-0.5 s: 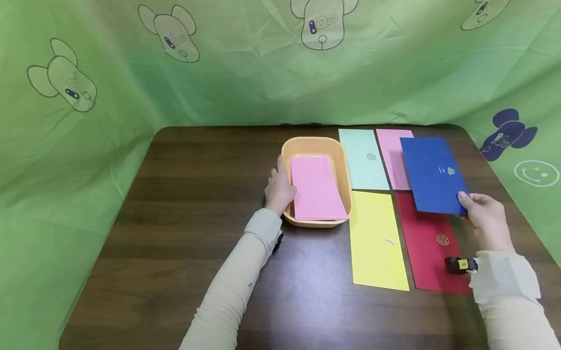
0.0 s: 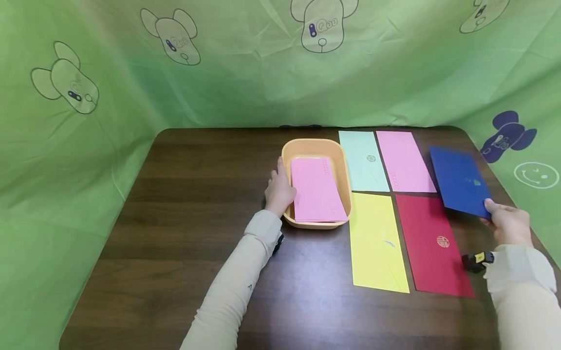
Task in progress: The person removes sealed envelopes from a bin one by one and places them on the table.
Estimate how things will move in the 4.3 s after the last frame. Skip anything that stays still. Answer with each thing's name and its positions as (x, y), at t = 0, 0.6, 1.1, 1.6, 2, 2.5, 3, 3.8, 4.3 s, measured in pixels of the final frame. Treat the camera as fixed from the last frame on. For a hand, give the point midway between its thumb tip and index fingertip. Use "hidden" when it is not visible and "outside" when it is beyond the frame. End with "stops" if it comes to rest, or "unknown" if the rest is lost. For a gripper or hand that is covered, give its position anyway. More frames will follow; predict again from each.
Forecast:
dark blue envelope: (450, 182) (467, 189) (466, 193) (465, 195) (465, 194) (472, 196) stops

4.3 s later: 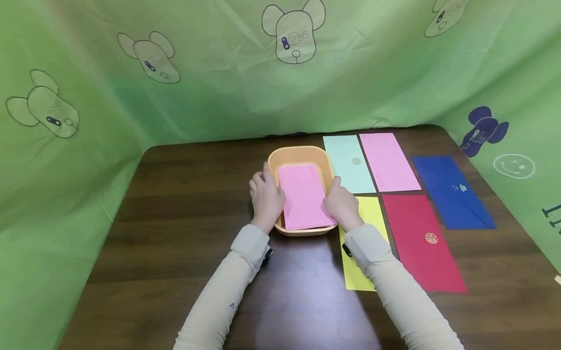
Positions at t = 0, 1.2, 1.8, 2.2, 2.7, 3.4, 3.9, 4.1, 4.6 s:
pink envelope: (304, 195) (296, 195) (265, 154) (243, 171) (249, 174) stops
left hand: (279, 178) (284, 200) (244, 181) (230, 188) (242, 194) (244, 191) (262, 189) (282, 202) (294, 222)

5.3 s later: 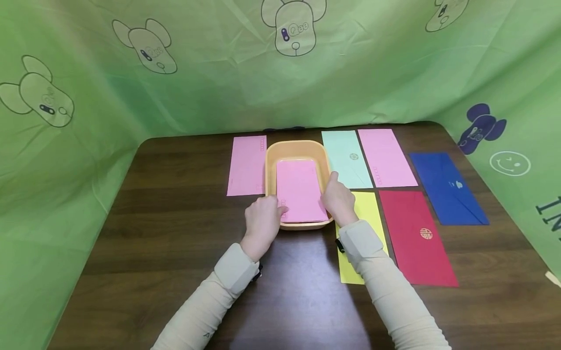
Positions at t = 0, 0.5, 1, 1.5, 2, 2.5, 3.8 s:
pink envelope: (300, 191) (300, 191) (302, 190) (304, 189) (289, 167) (234, 145) (203, 168)
left hand: (289, 213) (287, 210) (287, 207) (292, 201) (267, 182) (213, 166) (194, 188)

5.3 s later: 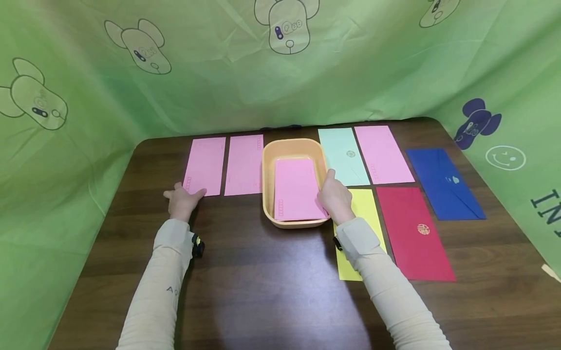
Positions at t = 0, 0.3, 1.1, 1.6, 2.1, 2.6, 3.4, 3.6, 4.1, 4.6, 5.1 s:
pink envelope: (299, 190) (299, 190) (299, 190) (298, 190) (301, 191) (298, 185) (285, 185) (273, 186) (236, 198) (236, 211) (242, 234)
left hand: (193, 187) (200, 177) (288, 204) (290, 214) (291, 212) (286, 201) (263, 200) (249, 204) (214, 222) (211, 237) (218, 256)

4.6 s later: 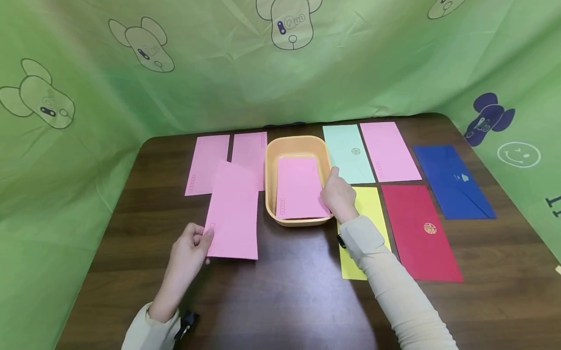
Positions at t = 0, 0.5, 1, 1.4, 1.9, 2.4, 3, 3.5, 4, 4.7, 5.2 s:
pink envelope: (233, 210) (239, 233) (245, 238) (247, 238) (247, 237) (246, 237) (246, 237) (231, 225) stops
left hand: (214, 234) (220, 254) (226, 268) (228, 267) (228, 269) (228, 269) (228, 269) (242, 244) (280, 212) (291, 205) (294, 211)

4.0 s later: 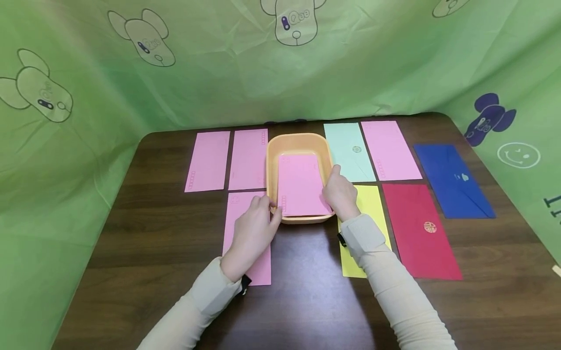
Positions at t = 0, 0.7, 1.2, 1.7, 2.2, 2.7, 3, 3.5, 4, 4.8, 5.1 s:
pink envelope: (302, 185) (302, 185) (302, 185) (300, 186) (298, 189) (300, 191) (294, 191) (282, 193) (252, 202) (199, 227) (198, 234)
left hand: (282, 209) (293, 203) (296, 209) (292, 199) (284, 192) (284, 197) (277, 200) (261, 207) (228, 219) (175, 250) (173, 256)

